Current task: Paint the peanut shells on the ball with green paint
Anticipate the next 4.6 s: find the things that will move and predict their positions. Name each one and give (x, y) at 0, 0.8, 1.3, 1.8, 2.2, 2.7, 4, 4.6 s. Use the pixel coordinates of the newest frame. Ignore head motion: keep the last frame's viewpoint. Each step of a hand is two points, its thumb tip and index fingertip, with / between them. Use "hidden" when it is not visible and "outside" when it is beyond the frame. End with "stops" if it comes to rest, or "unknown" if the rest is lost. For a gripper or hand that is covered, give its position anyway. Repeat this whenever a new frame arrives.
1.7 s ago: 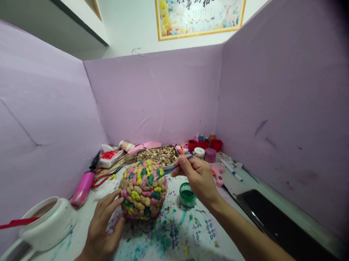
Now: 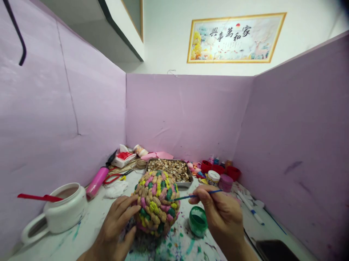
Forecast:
ball covered in painted peanut shells: (157, 202) (159, 199) (161, 199) (162, 199) (161, 200) (160, 202) (154, 201) (152, 198)
thin blue paintbrush: (195, 196) (201, 189) (197, 189) (197, 189) (201, 187) (200, 190) (205, 180) (188, 190)
left hand: (130, 223)/(140, 209) (130, 219)/(138, 205) (130, 218)/(138, 203) (131, 217)/(138, 202) (129, 219)/(138, 205) (126, 220)/(135, 208) (124, 218)/(132, 203) (120, 201)/(119, 190)
right hand: (199, 191)/(193, 198) (203, 182)/(196, 188) (202, 181)/(194, 189) (201, 182)/(194, 190) (204, 182)/(196, 190) (206, 181)/(199, 189) (202, 180)/(197, 176) (183, 200)/(184, 185)

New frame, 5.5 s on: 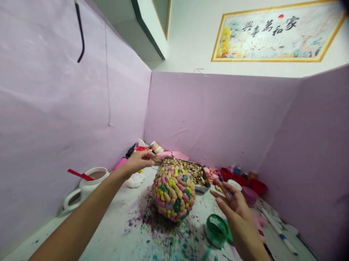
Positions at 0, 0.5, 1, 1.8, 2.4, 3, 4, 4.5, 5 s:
ball covered in painted peanut shells: (174, 192) (167, 191) (174, 191) (187, 197) (188, 197) (189, 197) (191, 200) stops
thin blue paintbrush: (225, 185) (245, 191) (271, 199) (225, 212) (223, 212) (223, 212) (236, 201) (230, 198) (232, 198)
left hand: (154, 163)/(156, 158) (151, 191)/(163, 170) (170, 198)/(176, 171) (174, 208)/(187, 184) (173, 207)/(186, 182) (174, 206)/(187, 182) (176, 211)/(191, 188) (175, 209)/(192, 188) (173, 207)/(191, 188)

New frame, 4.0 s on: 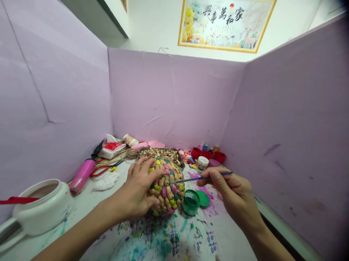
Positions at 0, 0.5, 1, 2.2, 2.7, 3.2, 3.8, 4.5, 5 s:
right hand: (210, 171)/(201, 180) (208, 170)/(200, 180) (208, 169)/(200, 177) (208, 169)/(197, 178) (207, 171)/(198, 180) (207, 170)/(198, 181) (209, 173)/(200, 183) (208, 175)/(200, 186) (207, 177)/(200, 188)

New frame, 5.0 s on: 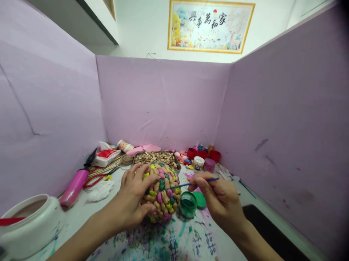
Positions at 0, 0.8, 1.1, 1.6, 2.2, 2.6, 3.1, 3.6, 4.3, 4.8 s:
ball covered in painted peanut shells: (159, 193) (159, 193) (159, 193) (160, 195) (161, 195) (160, 195) (160, 194) (149, 190) (143, 188) (140, 190)
thin blue paintbrush: (191, 184) (193, 185) (194, 184) (193, 183) (198, 188) (198, 188) (199, 189) (214, 168) (205, 169) (185, 165)
left hand: (146, 205)/(159, 179) (153, 208)/(163, 179) (151, 208)/(163, 180) (150, 212)/(162, 185) (153, 207)/(161, 186) (151, 207)/(161, 186) (150, 206)/(160, 184) (133, 196)/(139, 170) (126, 195)/(130, 170) (119, 197)/(123, 172)
right hand: (197, 179)/(192, 191) (199, 182)/(193, 190) (199, 182)/(192, 189) (199, 180)/(193, 189) (204, 182)/(196, 193) (203, 183)/(195, 194) (203, 183)/(195, 192) (212, 166)/(203, 164) (210, 163)/(201, 166) (187, 170)/(183, 167)

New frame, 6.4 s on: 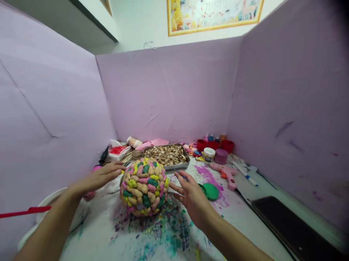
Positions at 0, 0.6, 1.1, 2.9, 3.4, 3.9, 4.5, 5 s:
ball covered in painted peanut shells: (144, 187) (148, 181) (148, 180) (143, 189) stops
thin blue paintbrush: (185, 178) (187, 175) (188, 177) (184, 178) (203, 165) (202, 181) stops
left hand: (121, 171)/(128, 168) (124, 173)/(131, 170) (125, 174)/(132, 168) (125, 173)/(121, 178) (129, 173)/(121, 180) (129, 173)/(123, 180) (129, 172)/(125, 179) (129, 172)/(126, 178)
right hand: (177, 172)/(177, 171) (182, 171)/(184, 168) (180, 174)/(185, 169) (175, 178)/(180, 171) (211, 152)/(206, 161) (196, 176)/(203, 186) (198, 174)/(203, 185) (198, 173)/(205, 186)

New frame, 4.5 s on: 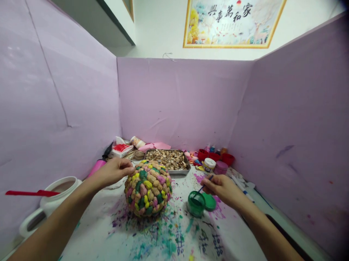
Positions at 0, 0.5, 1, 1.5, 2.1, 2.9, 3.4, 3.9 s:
thin blue paintbrush: (204, 186) (203, 188) (204, 187) (202, 187) (217, 174) (192, 180) stops
right hand: (200, 181)/(204, 194) (201, 181)/(206, 194) (200, 180)/(204, 193) (197, 181)/(202, 196) (226, 163)/(220, 170) (200, 174)/(193, 179) (202, 175)/(194, 183) (203, 175)/(194, 182)

